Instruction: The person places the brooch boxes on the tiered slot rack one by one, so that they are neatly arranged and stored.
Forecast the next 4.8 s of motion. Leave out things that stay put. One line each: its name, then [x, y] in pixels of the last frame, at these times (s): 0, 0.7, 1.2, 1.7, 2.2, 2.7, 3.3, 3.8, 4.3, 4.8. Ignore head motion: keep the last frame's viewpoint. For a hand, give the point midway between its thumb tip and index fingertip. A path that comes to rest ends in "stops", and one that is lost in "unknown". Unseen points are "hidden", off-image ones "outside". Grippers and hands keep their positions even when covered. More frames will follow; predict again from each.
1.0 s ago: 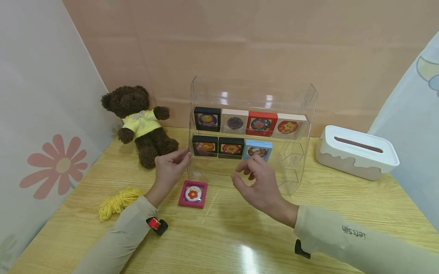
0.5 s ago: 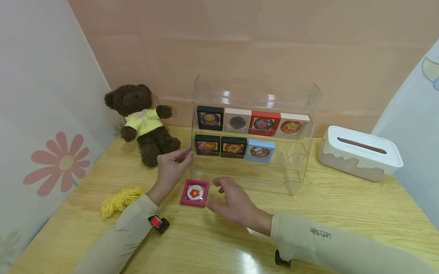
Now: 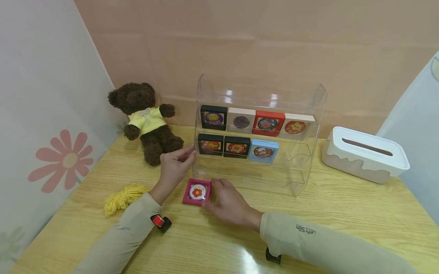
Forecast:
pink brooch box with flower badge: [198, 193] [195, 195] [196, 200] [199, 201] [215, 194] [241, 180] [283, 159] [300, 146] [303, 137] [296, 142]
right hand: [209, 192] [206, 195] [207, 204] [213, 197] [230, 193] [261, 180] [308, 157] [327, 140] [329, 132] [319, 135]

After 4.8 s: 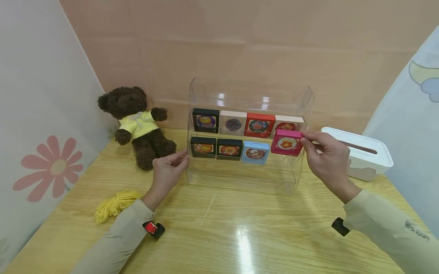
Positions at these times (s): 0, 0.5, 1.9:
pink brooch box with flower badge: [287, 143] [283, 149] [279, 155]
right hand: [308, 136] [303, 142] [296, 152]

